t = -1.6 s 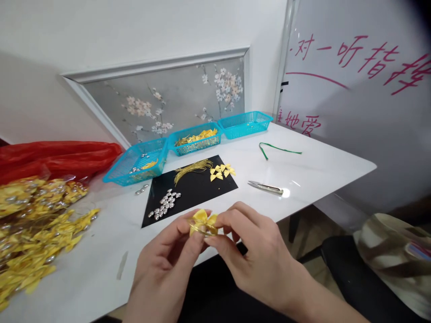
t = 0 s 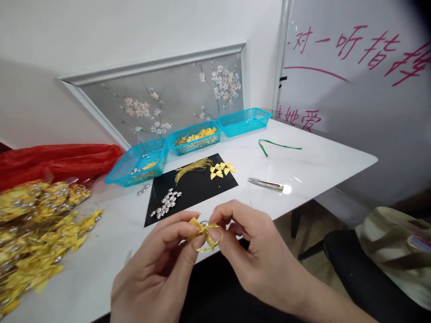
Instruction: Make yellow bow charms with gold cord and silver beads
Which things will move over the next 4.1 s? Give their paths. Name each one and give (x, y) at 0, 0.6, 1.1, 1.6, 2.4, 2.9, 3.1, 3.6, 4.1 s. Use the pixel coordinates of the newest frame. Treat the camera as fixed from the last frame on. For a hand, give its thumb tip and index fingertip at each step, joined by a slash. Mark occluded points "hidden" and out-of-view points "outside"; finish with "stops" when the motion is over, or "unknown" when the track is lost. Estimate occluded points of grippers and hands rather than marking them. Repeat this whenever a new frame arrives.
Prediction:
yellow bow charm with gold loop and silver bead: (205, 231) (205, 231) (200, 229) (196, 229) (185, 238) (186, 268) (188, 273) (184, 278) (120, 305)
left hand: (194, 237)/(189, 237) (195, 236)/(195, 235) (188, 240)/(188, 231) (185, 241)/(179, 234) (171, 250)/(159, 234) unknown
right hand: (215, 234)/(208, 236) (215, 229)/(215, 234) (215, 234)/(205, 229) (212, 231)/(201, 243) (204, 228)/(196, 228) (206, 236)/(188, 255) (203, 242)/(182, 265) (192, 250)/(171, 273) (187, 262)/(184, 246)

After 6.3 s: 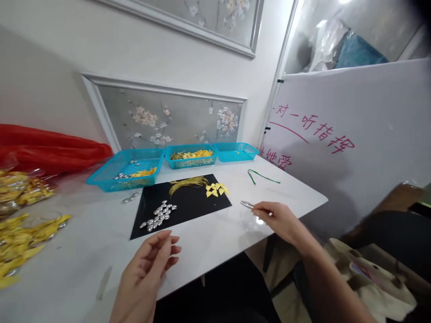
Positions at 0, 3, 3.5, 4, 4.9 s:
needle with gold thread: hidden (231, 218) (211, 242) (194, 263) (195, 266)
right hand: (253, 209)/(250, 215) (227, 216)/(232, 229) (209, 245)/(218, 254) (188, 262)/(201, 271) (190, 264)/(203, 274)

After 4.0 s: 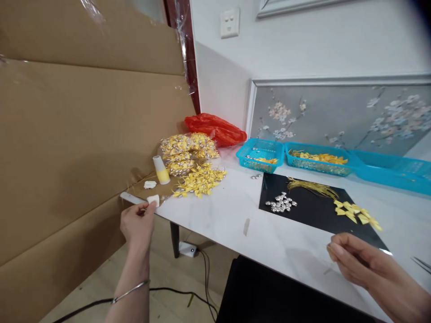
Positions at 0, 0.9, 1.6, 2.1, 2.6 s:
needle with gold thread: (330, 247) (329, 250) (386, 236) outside (402, 225)
right hand: (328, 241)/(332, 259) (329, 244)/(334, 264) (397, 228)/(393, 246) outside outside

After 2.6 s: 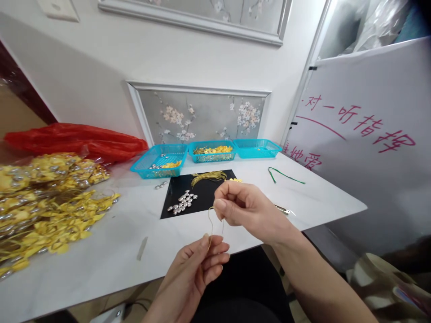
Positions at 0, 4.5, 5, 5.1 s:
right hand: (212, 201)/(221, 209) (280, 186)/(272, 197) (282, 193)/(283, 210) (274, 193)/(274, 210)

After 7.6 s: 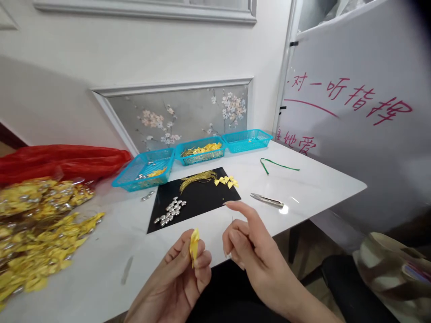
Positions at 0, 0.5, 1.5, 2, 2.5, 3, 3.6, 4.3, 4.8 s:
yellow ribbon bow: (195, 245) (171, 255) (187, 276) (189, 273) (190, 275) (191, 276) (198, 274) (186, 250) (192, 244)
needle with gold thread: (232, 221) (178, 252) hidden hidden hidden hidden hidden (185, 293) hidden
left hand: (196, 245)/(191, 235) (178, 265)/(172, 251) (181, 266)/(184, 272) (183, 266)/(186, 283) (184, 267)/(188, 286) (186, 270)/(187, 287) (187, 271)/(192, 285) (179, 252)/(183, 253) (184, 245)/(189, 245)
right hand: (232, 232)/(221, 213) (194, 255)/(177, 261) (197, 264)/(183, 277) (202, 263)/(186, 274) (202, 265)/(184, 278) (205, 266)/(187, 279) (205, 265)/(198, 270) (215, 285)/(200, 309) unknown

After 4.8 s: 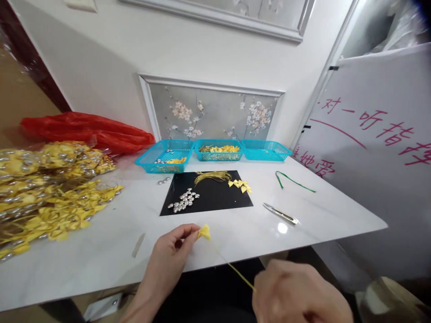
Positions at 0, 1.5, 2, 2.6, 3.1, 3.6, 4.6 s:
yellow ribbon bow: (204, 232) (207, 235) (207, 235) (207, 235) (207, 235) (207, 235) (210, 240)
needle with gold thread: hidden (217, 251) (214, 251) (217, 252) (221, 250) (268, 246) (259, 234)
silver bead: hidden (203, 242) (206, 253) (212, 255) (210, 254) (207, 246) (213, 253)
left hand: (199, 231)/(202, 232) (205, 244)/(200, 235) (206, 254)/(203, 244) (210, 260)/(218, 247) (209, 255)/(215, 249) (208, 245)/(208, 246) (205, 242)/(206, 247)

